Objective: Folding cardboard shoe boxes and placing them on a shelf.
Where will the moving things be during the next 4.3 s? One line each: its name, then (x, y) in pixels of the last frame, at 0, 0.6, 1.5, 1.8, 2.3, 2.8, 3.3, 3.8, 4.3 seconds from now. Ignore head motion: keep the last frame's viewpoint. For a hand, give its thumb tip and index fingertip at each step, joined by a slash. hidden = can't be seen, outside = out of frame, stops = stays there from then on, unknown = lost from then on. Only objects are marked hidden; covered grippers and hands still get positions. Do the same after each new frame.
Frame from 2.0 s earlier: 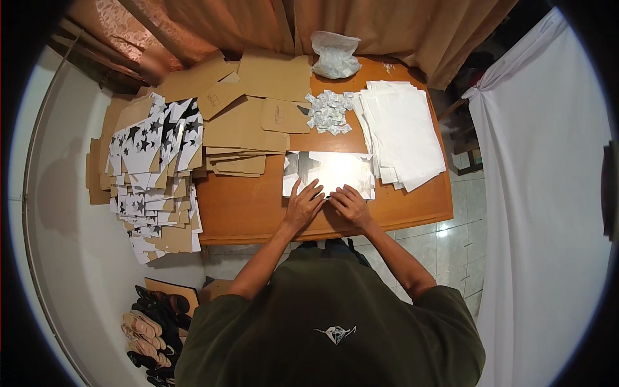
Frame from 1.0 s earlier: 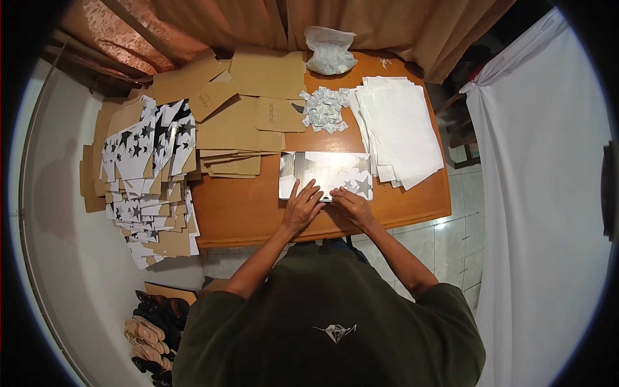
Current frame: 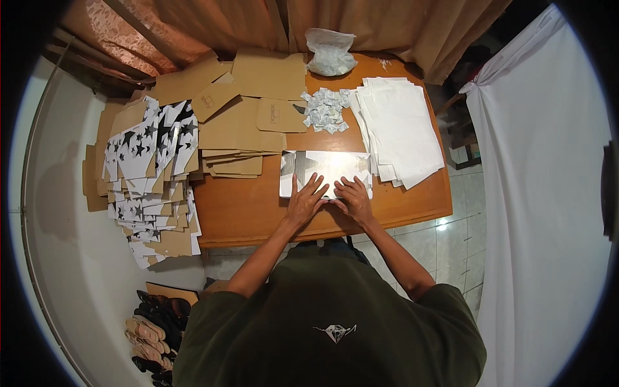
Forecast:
white shoe box with black stars: (326, 175) (327, 176) (326, 175) (324, 175) (318, 179) (300, 236) outside outside hidden
left hand: (326, 202)/(329, 185) (324, 204)/(327, 195) (327, 202)/(326, 192) (328, 206)/(323, 200) (373, 211)/(338, 207) (339, 265)/(306, 279) outside unknown
right hand: (335, 201)/(336, 192) (337, 202)/(336, 197) (353, 192)/(351, 181) (368, 164)/(366, 149) (361, 173)/(353, 154) (351, 235)/(330, 209) outside unknown

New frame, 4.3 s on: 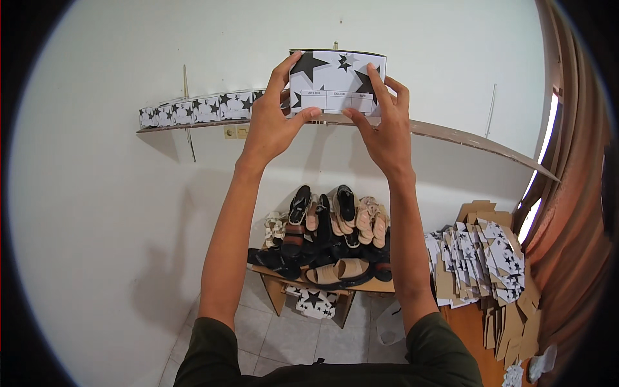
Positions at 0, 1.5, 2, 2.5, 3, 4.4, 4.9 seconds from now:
white shoe box with black stars: (337, 83) (330, 112) (327, 110) (327, 101) (327, 101) hidden hidden
left hand: (319, 114)/(296, 56) (312, 130)/(305, 109) (310, 133)/(305, 116) (339, 235)/(343, 231) (404, 294)/(406, 291) (493, 265)/(492, 260) (488, 264)/(501, 252)
right hand: (346, 111)/(370, 67) (326, 124)/(333, 105) (323, 128)/(329, 114) (373, 244)/(387, 236) (433, 329)/(446, 328) (503, 277)/(508, 275) (513, 271)/(517, 262)

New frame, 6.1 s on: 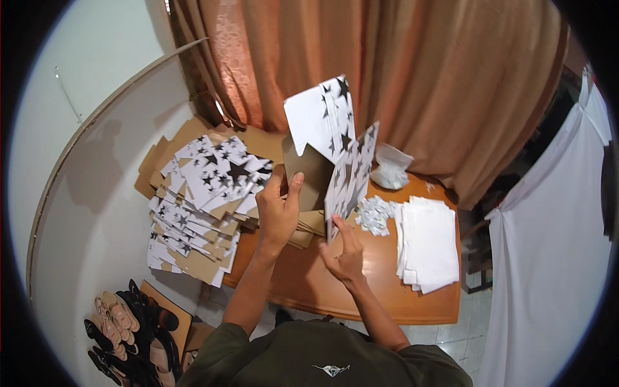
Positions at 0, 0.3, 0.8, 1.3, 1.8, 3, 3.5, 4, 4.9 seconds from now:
white shoe box with black stars: (329, 164) (385, 208) (391, 253) (352, 261) (352, 261) (359, 265) stops
left hand: (300, 174)/(294, 171) (354, 195)/(351, 190) (351, 232)/(348, 227) (311, 250)/(310, 239) (329, 256)/(328, 244) (351, 257)/(344, 239) (366, 272)/(352, 248) (357, 271)/(353, 249) (347, 296)/(350, 269)
right hand: (320, 246)/(340, 215) (406, 258)/(407, 249) (420, 256)/(416, 260) (390, 246)/(388, 248) (374, 255)/(382, 250) (349, 291)/(377, 255) (356, 290)/(375, 255) (349, 289)/(374, 256) (355, 281)/(371, 255)

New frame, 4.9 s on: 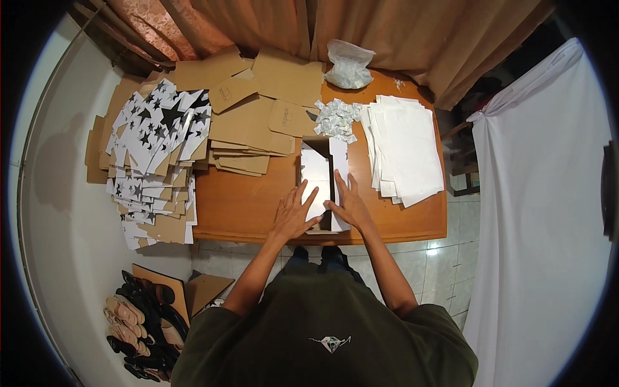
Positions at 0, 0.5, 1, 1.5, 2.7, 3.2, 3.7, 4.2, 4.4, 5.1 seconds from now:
left hand: (320, 221)/(317, 190) (320, 218)/(316, 188) (320, 220)/(313, 189) (318, 230)/(319, 214) (308, 212)/(319, 203) (314, 200)/(315, 190) (326, 199)/(324, 186) (322, 214)/(323, 206) stops
right hand: (325, 203)/(339, 170) (328, 174)/(336, 149) (326, 169)/(324, 131) (328, 171)/(337, 158) (326, 197)/(337, 166) (320, 199)/(336, 168) (324, 197)/(338, 169) (328, 196)/(340, 169) (330, 193)/(340, 170) (323, 197)/(340, 173)

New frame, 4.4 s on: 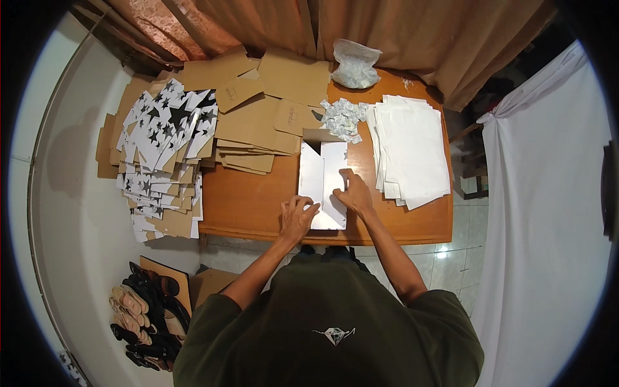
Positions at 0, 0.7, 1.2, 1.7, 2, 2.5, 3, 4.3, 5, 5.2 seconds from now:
white shoe box with black stars: (323, 184) (325, 184) (325, 185) (325, 185) (324, 186) (324, 187) (324, 186) (322, 187) (326, 177) (334, 152)
left hand: (319, 212)/(320, 205) (320, 212)/(321, 204) (323, 212)/(324, 206) (314, 140)/(317, 121) (318, 157)/(323, 148) (315, 171)/(322, 163) (315, 170)/(321, 163) (313, 172)/(319, 167) (315, 173)/(297, 158) (321, 171)/(299, 143)
right hand: (332, 193)/(344, 170) (326, 197)/(343, 174) (331, 196)/(352, 170) (326, 197)/(329, 169) (325, 198)/(329, 172) (324, 176)/(335, 164) (327, 173)/(336, 167) (325, 177)/(332, 168) (341, 163)/(348, 160) (368, 149)/(362, 146)

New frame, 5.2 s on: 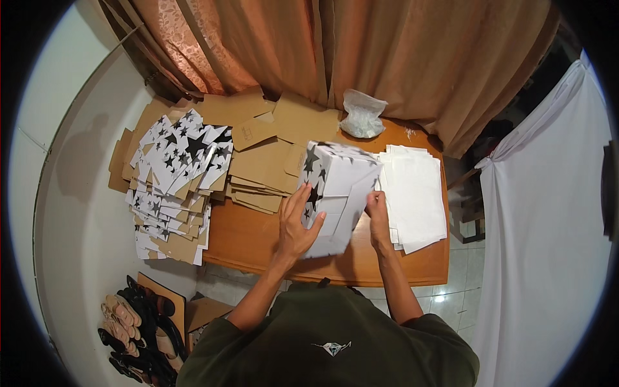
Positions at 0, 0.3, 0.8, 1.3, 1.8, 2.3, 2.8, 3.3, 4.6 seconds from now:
white shoe box with black stars: (336, 198) (336, 186) (326, 213) (328, 216) (329, 213) (325, 228) (325, 228) (326, 219) (324, 220)
left hand: (323, 215)/(305, 188) (312, 218)/(286, 176) (317, 255)/(306, 230) (286, 191)/(284, 181) (291, 213)/(284, 199) (289, 245)/(280, 237) (278, 218)/(286, 204) (288, 201)/(286, 201) (289, 225)/(283, 217)
right hand: (367, 196)/(362, 193) (367, 200)/(368, 180) (341, 252)/(348, 229) (351, 256)/(362, 229) (376, 231)/(384, 217) (368, 224)/(367, 219) (364, 219)/(364, 208) (362, 203)/(364, 204) (363, 225)/(366, 225)

